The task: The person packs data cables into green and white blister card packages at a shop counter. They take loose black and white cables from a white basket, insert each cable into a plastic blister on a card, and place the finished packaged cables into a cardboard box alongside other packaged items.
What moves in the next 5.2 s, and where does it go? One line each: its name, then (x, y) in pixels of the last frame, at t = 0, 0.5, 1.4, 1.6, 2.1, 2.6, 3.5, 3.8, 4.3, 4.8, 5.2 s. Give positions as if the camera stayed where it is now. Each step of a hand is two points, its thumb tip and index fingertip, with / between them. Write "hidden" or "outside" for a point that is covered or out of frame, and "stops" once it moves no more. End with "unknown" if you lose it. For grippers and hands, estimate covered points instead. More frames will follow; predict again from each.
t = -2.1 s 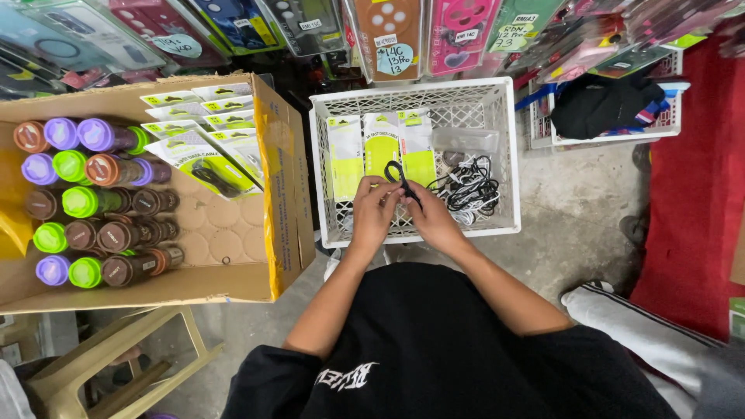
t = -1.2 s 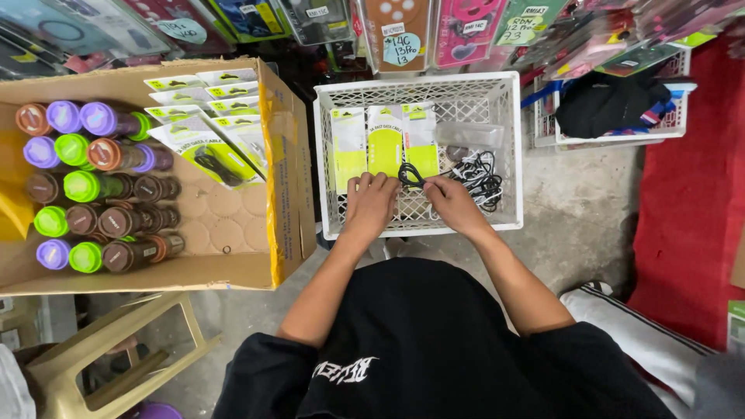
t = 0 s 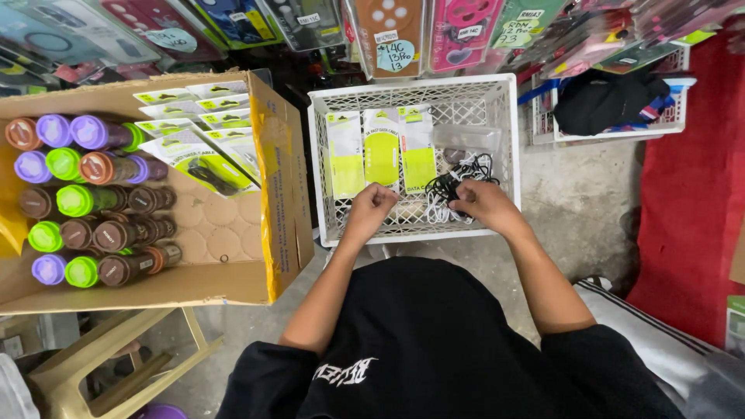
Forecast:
coiled black cable: (446, 192) (453, 195) (429, 208) (429, 208) (429, 208) (429, 208) (429, 208) hidden hidden hidden hidden
coiled black cable: (209, 176) (209, 176) (209, 176) (209, 176) (209, 176) (209, 176) (209, 176) (209, 176) (202, 172) (195, 168) (201, 164)
green and white backing card: (198, 164) (198, 164) (198, 164) (198, 164) (198, 164) (198, 164) (198, 164) (198, 164) (198, 164) (198, 156) (204, 150)
clear plastic blister: (207, 173) (207, 173) (207, 173) (207, 173) (207, 173) (207, 173) (207, 173) (207, 173) (200, 169) (193, 165) (199, 160)
left hand: (394, 196)/(394, 197) (402, 194)/(404, 196) (405, 189)/(413, 191) (410, 190)/(416, 193) (412, 185)/(410, 178) (398, 192)/(397, 184) (397, 182)/(389, 166) (381, 202)/(357, 161) (167, 218)/(132, 154) (168, 153)/(123, 116) (175, 156)/(116, 113)
right hand: (452, 206)/(464, 200) (468, 209)/(467, 198) (430, 193)/(426, 177) (417, 194)/(412, 187) (428, 177)/(426, 173) (445, 112)/(446, 107) (425, 165)/(422, 160) (384, 164)/(378, 156) (219, 192)/(215, 169) (170, 158)/(178, 112) (184, 167)/(193, 126)

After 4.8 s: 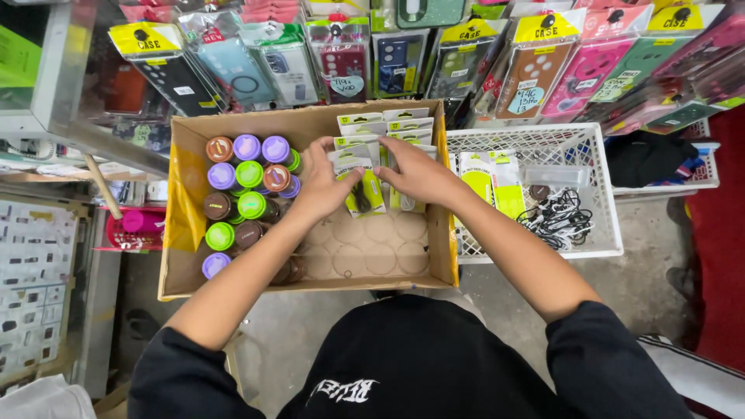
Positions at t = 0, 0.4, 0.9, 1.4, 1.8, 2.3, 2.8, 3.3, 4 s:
coiled black cable: (360, 190) (359, 188) (363, 184) (419, 138) (522, 133) (543, 164) (530, 174) stops
green and white backing card: (356, 182) (355, 179) (360, 175) (412, 116) (524, 108) (544, 152) (531, 162) stops
clear plastic blister: (359, 187) (358, 185) (362, 180) (417, 135) (523, 129) (543, 161) (530, 172) stops
left hand: (360, 170)/(330, 139) (355, 176)/(320, 138) (345, 177)/(340, 167) (424, 112)/(420, 106) (572, 126)/(557, 81) (574, 197)/(540, 151) (573, 206)/(544, 168) (568, 205)/(540, 175) (575, 205)/(539, 152)
right hand: (376, 170)/(380, 136) (373, 182)/(377, 151) (371, 182)/(377, 148) (453, 166)/(454, 114) (556, 161)/(556, 127) (578, 183)/(576, 159) (565, 191)/(561, 175) (563, 188)/(560, 164) (569, 198)/(564, 169)

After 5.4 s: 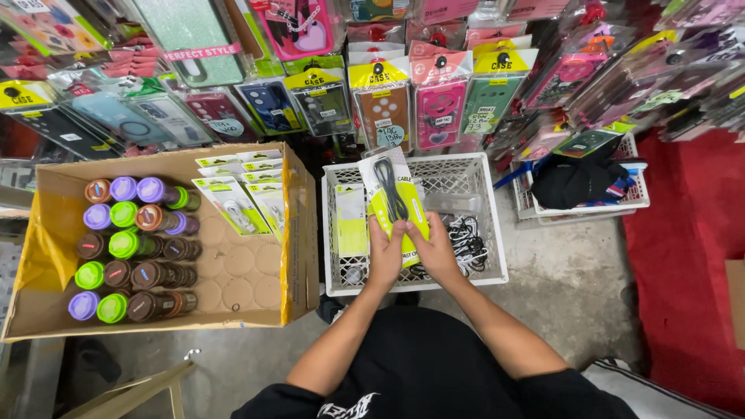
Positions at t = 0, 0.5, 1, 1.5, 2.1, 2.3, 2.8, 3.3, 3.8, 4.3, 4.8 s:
coiled black cable: (391, 191) (392, 208) (389, 209) (388, 206) (359, 188) (366, 200) (359, 219) (351, 228) (355, 224) (381, 220) (390, 232)
green and white backing card: (396, 206) (402, 224) (401, 227) (404, 234) (440, 239) (455, 224) (416, 211) (379, 213) (380, 216) (382, 203) (382, 203)
clear plastic blister: (390, 189) (389, 204) (385, 203) (385, 201) (351, 183) (360, 194) (355, 216) (349, 227) (352, 224) (382, 220) (411, 229)
left hand: (402, 220)/(396, 210) (379, 185)/(375, 172) (378, 188)/(378, 183) (379, 185)/(379, 181) (342, 174)/(349, 174) (350, 183)/(356, 183) (348, 203)/(349, 207) (340, 214)/(341, 218) (344, 213)/(345, 215) (375, 216)/(371, 212) (393, 224)/(388, 223)
right hand: (409, 225)/(413, 222) (416, 233)/(419, 233) (412, 235)/(415, 236) (410, 231)/(410, 225) (454, 235)/(458, 227) (470, 229)/(471, 222) (428, 222)/(425, 215) (394, 221)/(391, 215) (395, 220)/(394, 207) (389, 234)/(389, 207) (404, 249)/(406, 220)

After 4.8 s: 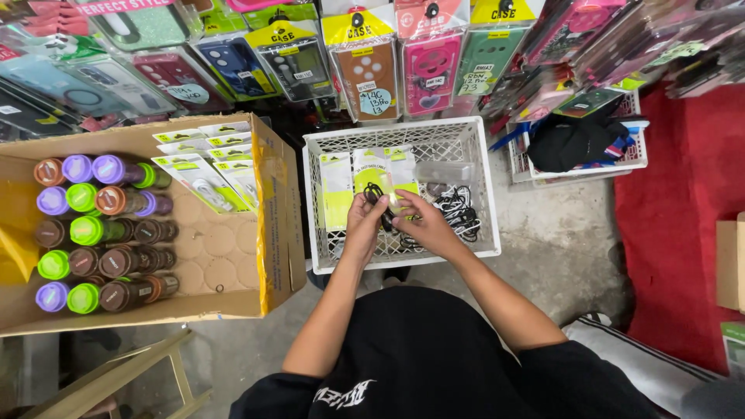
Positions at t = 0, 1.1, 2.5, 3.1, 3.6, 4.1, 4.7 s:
clear plastic blister: (402, 203) (448, 180) (442, 175) stops
left hand: (382, 198)/(377, 196) (387, 200)/(381, 190) (397, 195)/(398, 187) (383, 198)/(379, 179) (382, 202)/(379, 184) (388, 201)/(385, 187) (387, 211)/(387, 194)
right hand: (394, 224)/(396, 193) (458, 203)/(457, 173) (443, 198)/(444, 173) (452, 185)/(450, 165) (457, 181)/(445, 166) (457, 180)/(447, 164) (455, 183)/(450, 158)

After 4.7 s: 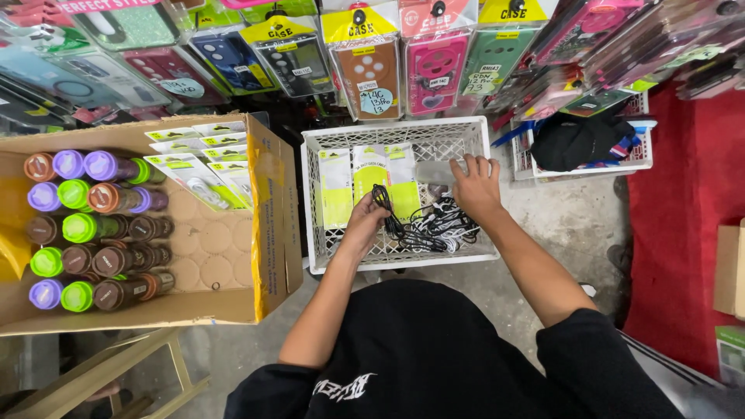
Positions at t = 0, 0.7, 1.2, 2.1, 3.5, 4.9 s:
coiled black cable: (388, 213) (395, 212) (401, 213) (403, 219) (402, 219) (392, 211)
left hand: (388, 213)/(388, 195) (395, 217)/(392, 188) (403, 219)/(398, 191) (402, 229)/(401, 213) (395, 220)/(407, 216) (402, 217)/(403, 208)
right hand: (458, 185)/(452, 159) (403, 219)/(399, 207) (408, 215)/(411, 212) (418, 204)/(421, 200) (430, 204)/(428, 204) (438, 194)/(439, 188)

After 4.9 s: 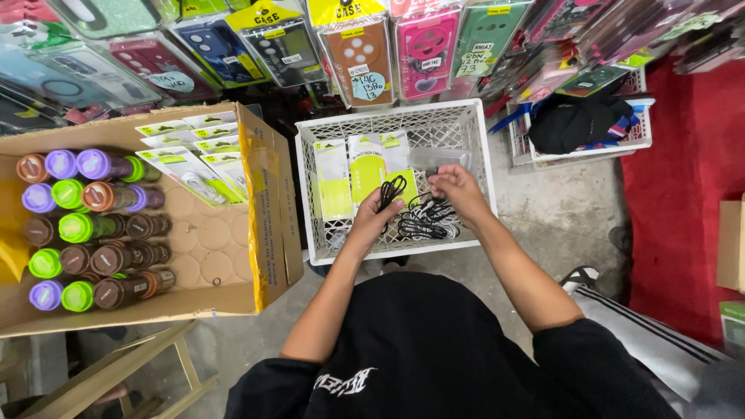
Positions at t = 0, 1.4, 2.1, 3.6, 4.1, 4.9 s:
coiled black cable: (390, 196) (379, 166) (412, 185) (389, 221) hidden hidden
left hand: (400, 202)/(401, 193) (389, 171)/(389, 172) (419, 204)/(407, 179) (389, 227)/(391, 199) (184, 216)/(174, 178) (157, 184)/(143, 152)
right hand: (436, 178)/(437, 172) (437, 135)/(428, 129) (426, 184)/(421, 165) (397, 211)/(390, 197) (224, 221)/(214, 189) (146, 177)/(143, 151)

